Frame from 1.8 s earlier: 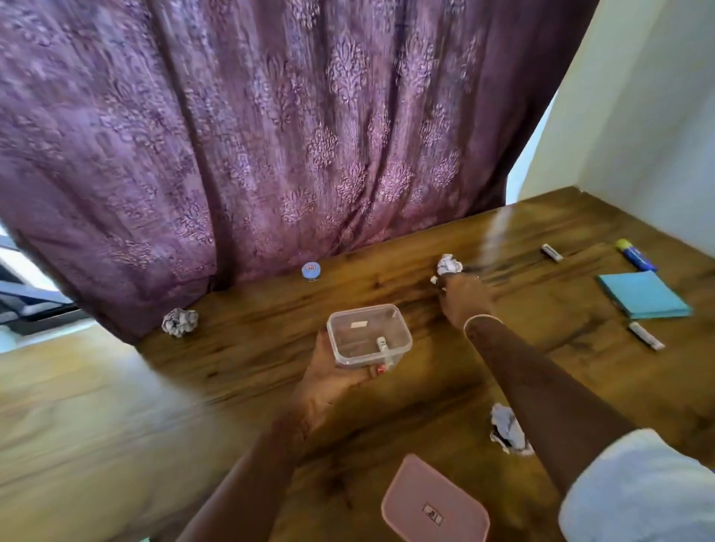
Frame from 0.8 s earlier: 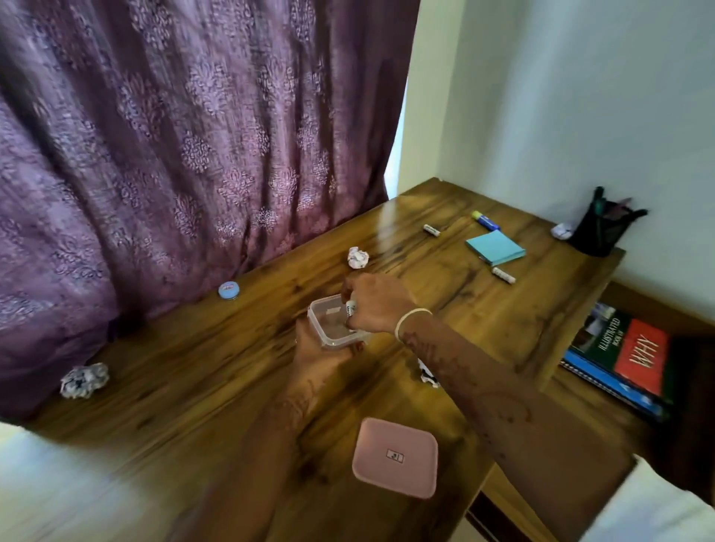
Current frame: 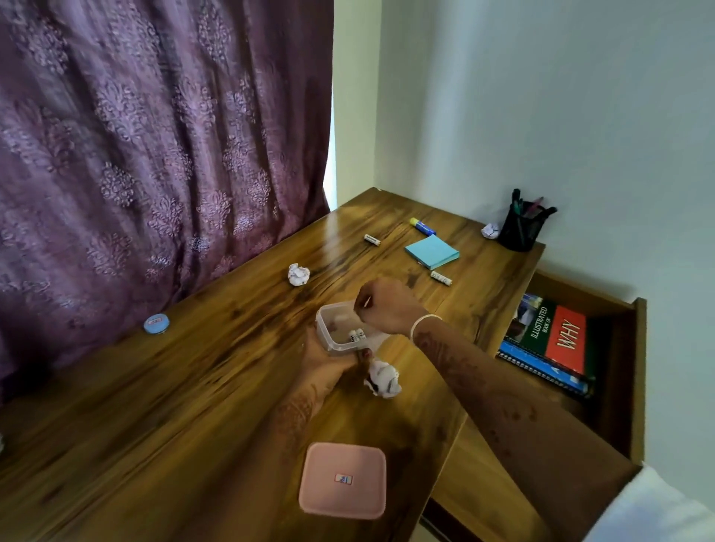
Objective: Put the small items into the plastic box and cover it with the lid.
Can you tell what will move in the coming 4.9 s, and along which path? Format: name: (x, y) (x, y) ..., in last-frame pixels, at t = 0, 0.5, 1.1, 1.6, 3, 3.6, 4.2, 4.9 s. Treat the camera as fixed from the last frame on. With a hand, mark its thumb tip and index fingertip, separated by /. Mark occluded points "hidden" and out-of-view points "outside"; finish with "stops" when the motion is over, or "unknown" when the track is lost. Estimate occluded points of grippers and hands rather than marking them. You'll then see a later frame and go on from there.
clear plastic box: (345, 327) (350, 299) (352, 296) (333, 294) (338, 276) (239, 324) (129, 381) (139, 386)
white battery: (355, 336) (354, 308) (352, 305) (343, 303) (340, 284) (257, 327) (139, 387) (149, 392)
white battery: (441, 278) (438, 274) (379, 258) (337, 302) (334, 283) (249, 329) (127, 395) (136, 399)
white battery: (372, 239) (372, 239) (372, 239) (372, 239) (346, 248) (253, 312) (119, 404) (129, 407)
left hand: (373, 357)/(341, 322) (364, 329)/(341, 298) (366, 322)/(335, 287) (356, 320)/(325, 283) (348, 300)/(321, 266) (273, 346)/(231, 314) (163, 403)/(114, 386) (159, 419)/(114, 392)
right hand: (360, 309)/(358, 307) (438, 276)/(434, 267) (376, 260)/(374, 251) (348, 289)/(346, 287) (342, 245)/(346, 240) (249, 321)/(250, 313) (168, 309)/(165, 302) (166, 344)/(158, 321)

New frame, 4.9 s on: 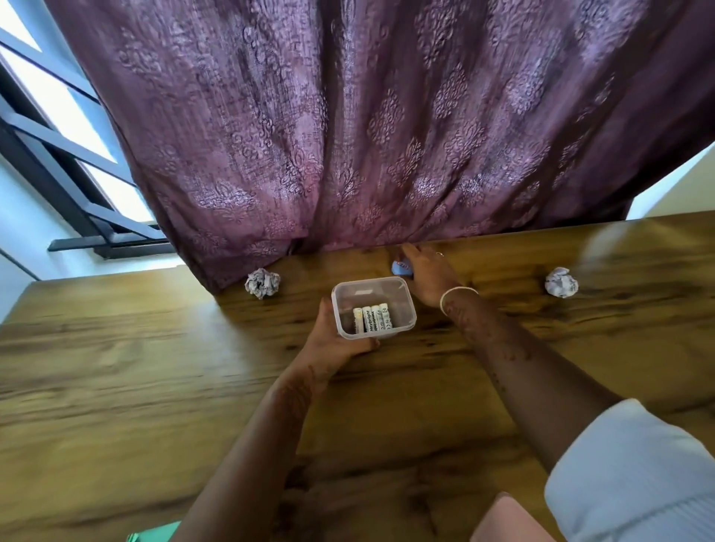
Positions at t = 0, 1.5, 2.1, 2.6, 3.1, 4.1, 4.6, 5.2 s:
clear plastic box: (373, 308) (422, 530) outside outside outside hidden outside outside
pink plastic lid: (508, 524) (514, 537) outside outside outside outside outside outside
white battery: (377, 318) outside outside hidden hidden hidden hidden hidden
white battery: (368, 320) outside outside hidden hidden hidden hidden hidden
white battery: (359, 321) outside outside hidden hidden hidden hidden hidden
small round blue container: (401, 267) (390, 541) outside hidden hidden hidden hidden hidden
left hand: (375, 348)/(353, 299) outside/(405, 497) outside outside outside unknown
right hand: (399, 279)/(402, 254) outside/(550, 516) outside outside outside unknown

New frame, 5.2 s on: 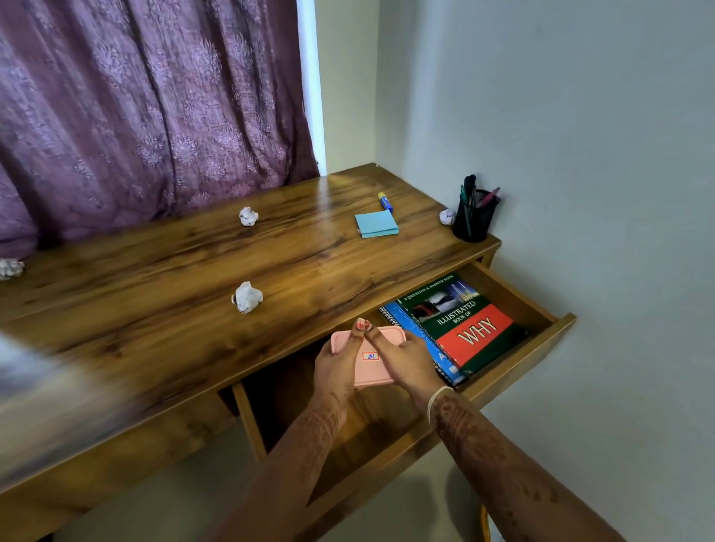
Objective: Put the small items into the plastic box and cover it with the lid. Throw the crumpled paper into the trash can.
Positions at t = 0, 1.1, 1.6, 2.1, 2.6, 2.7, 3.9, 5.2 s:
clear plastic box: (370, 365) (427, 381) (432, 384) (410, 322) (410, 322) (410, 322) hidden hidden
pink plastic lid: (370, 355) (424, 375) (429, 378) (409, 317) (409, 317) (409, 317) hidden hidden
crumpled paper ball: (247, 296) (247, 296) (247, 296) (247, 296) (247, 296) (247, 296) (247, 296) (174, 299)
wooden drawer with books: (419, 374) (419, 374) (419, 374) (428, 406) (399, 365) (391, 353) (375, 328) (353, 337)
left hand: (361, 324)/(357, 338) (402, 365)/(390, 377) (413, 382)/(388, 370) (444, 409)/(436, 380) (398, 360)/(387, 309) (388, 350)/(376, 301) (367, 322)/(362, 290) (83, 340)/(70, 323)
right hand: (366, 325)/(373, 344) (416, 340)/(434, 366) (431, 374)/(426, 344) (465, 394)/(465, 372) (422, 341)/(406, 304) (414, 331)/(394, 288) (388, 310)/(373, 276) (163, 302)/(167, 295)

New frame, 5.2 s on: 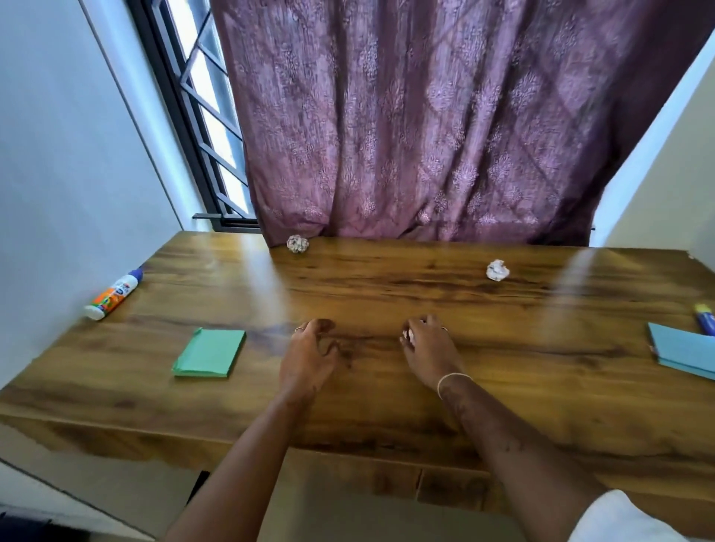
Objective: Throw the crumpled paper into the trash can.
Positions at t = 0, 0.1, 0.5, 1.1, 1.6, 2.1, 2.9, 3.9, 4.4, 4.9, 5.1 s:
crumpled paper ball: (409, 336) (391, 328) (349, 279) (345, 268) (363, 270) (467, 342) outside outside hidden hidden hidden
crumpled paper ball: (297, 244) (297, 244) (297, 244) (295, 238) (312, 253) (426, 316) outside outside hidden hidden hidden
left hand: (336, 344)/(332, 324) (325, 333)/(321, 310) (301, 288)/(292, 265) (307, 246)/(304, 230) (322, 252)/(315, 249) (421, 307)/(432, 310) outside outside outside outside outside
right hand: (403, 338)/(407, 331) (378, 334)/(386, 321) (343, 287)/(344, 267) (339, 273)/(340, 254) (352, 273)/(359, 259) (472, 315)/(467, 322) outside outside outside outside outside

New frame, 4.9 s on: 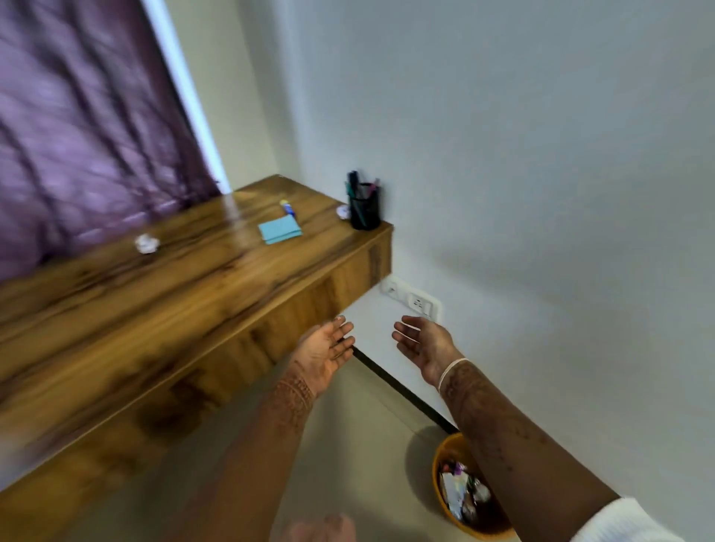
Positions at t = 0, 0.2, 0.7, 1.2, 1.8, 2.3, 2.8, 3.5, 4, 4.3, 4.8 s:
crumpled paper ball: (146, 244) (146, 244) (146, 244) (146, 244) (146, 244) (159, 244) (237, 218) (263, 211) (255, 214) (267, 240) (359, 313)
crumpled paper ball: (343, 211) (343, 211) (343, 211) (343, 211) (343, 211) (343, 211) (343, 211) (322, 212) (304, 213) (310, 243) (398, 347)
left hand: (340, 321)/(348, 320) (251, 332)/(265, 324) (97, 346)/(105, 339) (98, 317)/(97, 311) (137, 255)/(131, 243) (164, 246)/(160, 237) (245, 221)/(239, 215) (270, 213)/(267, 208) (261, 216)/(260, 209) (269, 242)/(273, 235) (358, 306)/(365, 307)
right hand: (410, 324)/(401, 320) (341, 319)/(332, 319) (197, 300)/(191, 300) (155, 286)/(150, 282) (163, 253)/(166, 242) (185, 238)/(188, 233) (285, 218)/(290, 202) (335, 213)/(339, 200) (303, 214)/(309, 210) (304, 240)/(306, 242) (400, 342)/(395, 339)

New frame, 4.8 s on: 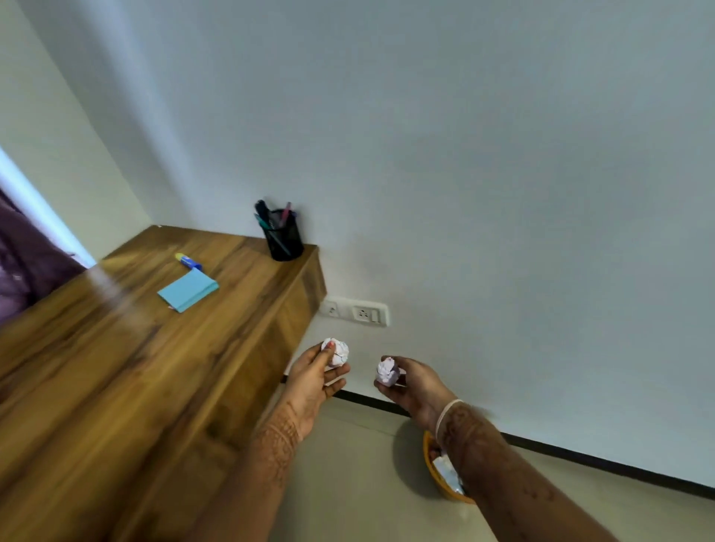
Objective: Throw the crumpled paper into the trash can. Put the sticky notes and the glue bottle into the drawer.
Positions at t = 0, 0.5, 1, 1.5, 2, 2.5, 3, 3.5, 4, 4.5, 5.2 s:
crumpled paper ball: (335, 352) (466, 437) (475, 465) hidden hidden hidden hidden hidden hidden hidden hidden
crumpled paper ball: (388, 371) (523, 463) (494, 472) hidden hidden hidden hidden hidden hidden hidden hidden
left hand: (333, 346)/(338, 343) (466, 434)/(468, 428) (468, 465)/(466, 461) (466, 442)/(464, 440) (402, 427)/(404, 418) outside unknown
right hand: (386, 365)/(382, 364) (523, 457)/(515, 452) (507, 483)/(501, 478) (498, 453)/(492, 452) (450, 399)/(438, 396) outside outside outside outside outside outside

